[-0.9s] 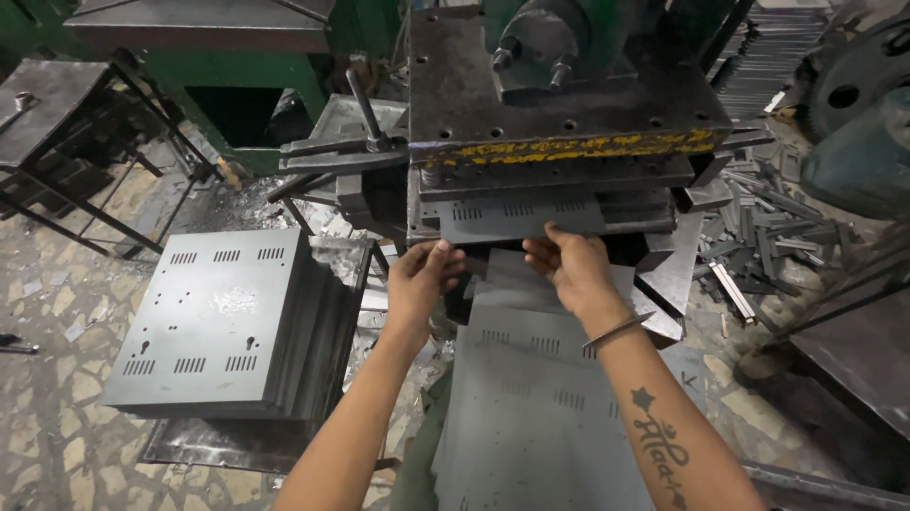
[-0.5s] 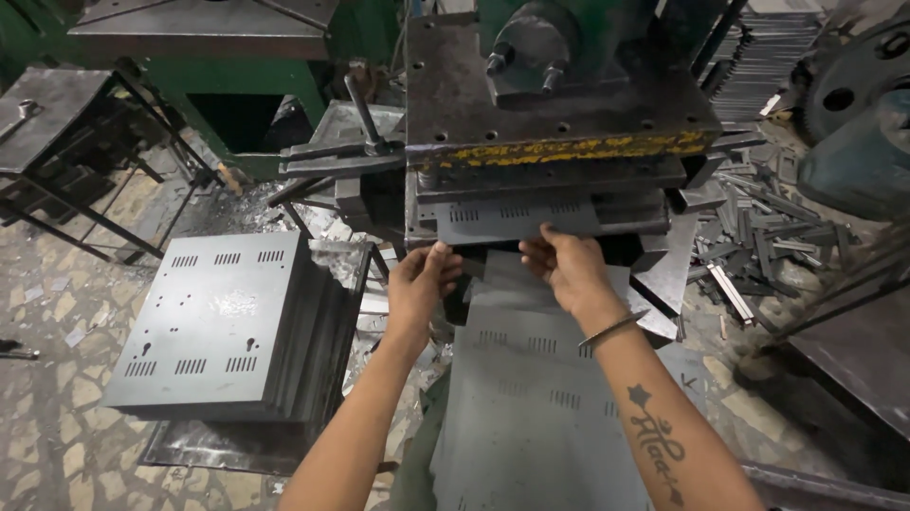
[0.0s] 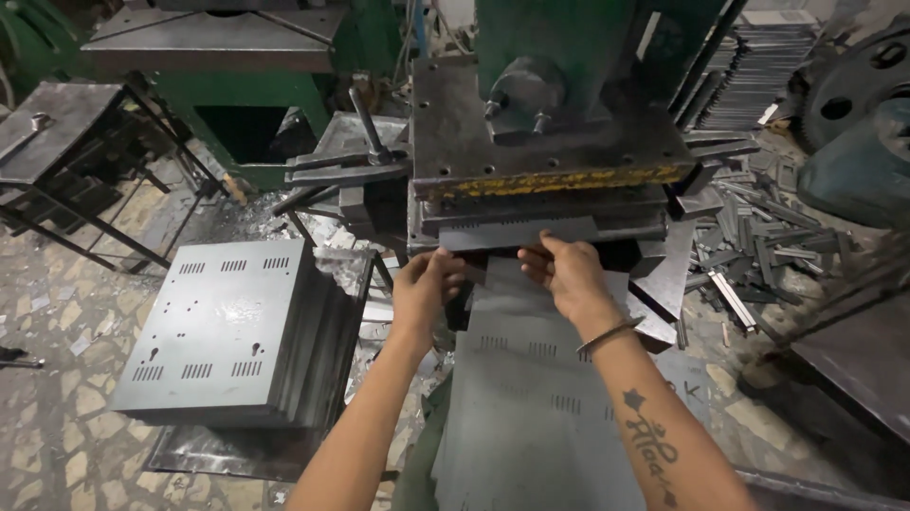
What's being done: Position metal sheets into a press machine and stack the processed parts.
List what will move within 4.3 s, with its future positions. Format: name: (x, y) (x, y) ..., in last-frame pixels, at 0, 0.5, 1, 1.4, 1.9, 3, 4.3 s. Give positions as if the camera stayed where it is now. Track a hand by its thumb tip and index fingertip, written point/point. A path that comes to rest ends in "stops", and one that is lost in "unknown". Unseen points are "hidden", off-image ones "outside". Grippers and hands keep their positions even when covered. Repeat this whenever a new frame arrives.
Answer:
gray slotted metal sheet: (518, 229) (531, 295) (531, 457) (527, 458) (525, 450) (476, 456) (476, 456)
left hand: (440, 249)/(451, 256) (459, 374)/(462, 366) (408, 397)/(410, 416) (481, 382)/(451, 369) (463, 379)/(465, 377) (127, 331)/(121, 358) (154, 356)/(96, 378)
right hand: (545, 231)/(541, 242) (567, 382)/(549, 390) outside (608, 409)/(596, 411) (589, 393)/(587, 394) (639, 362)/(629, 348) (614, 375)/(594, 366)

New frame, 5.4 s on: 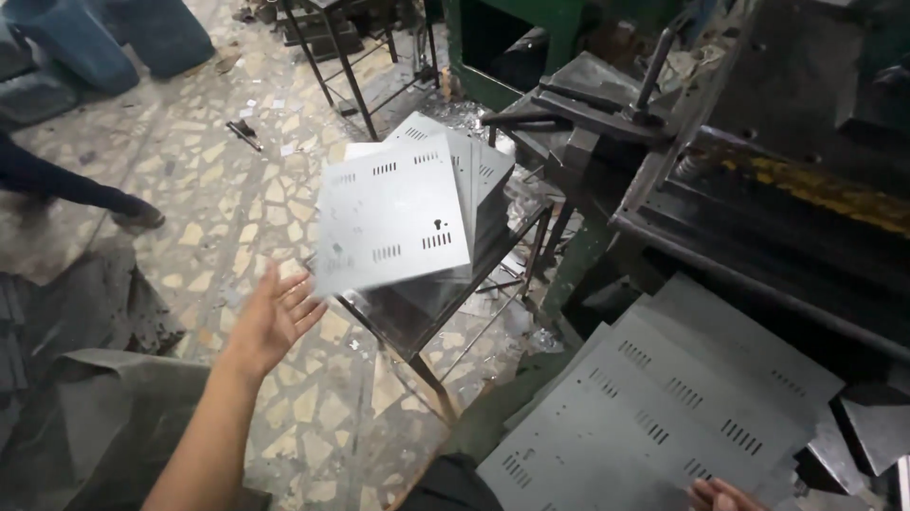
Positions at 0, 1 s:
gray slotted metal sheet: (391, 213) (582, 285)
left hand: (269, 262)/(307, 274) (492, 342)/(504, 323)
right hand: (729, 485)/(710, 463) (648, 479)/(634, 442)

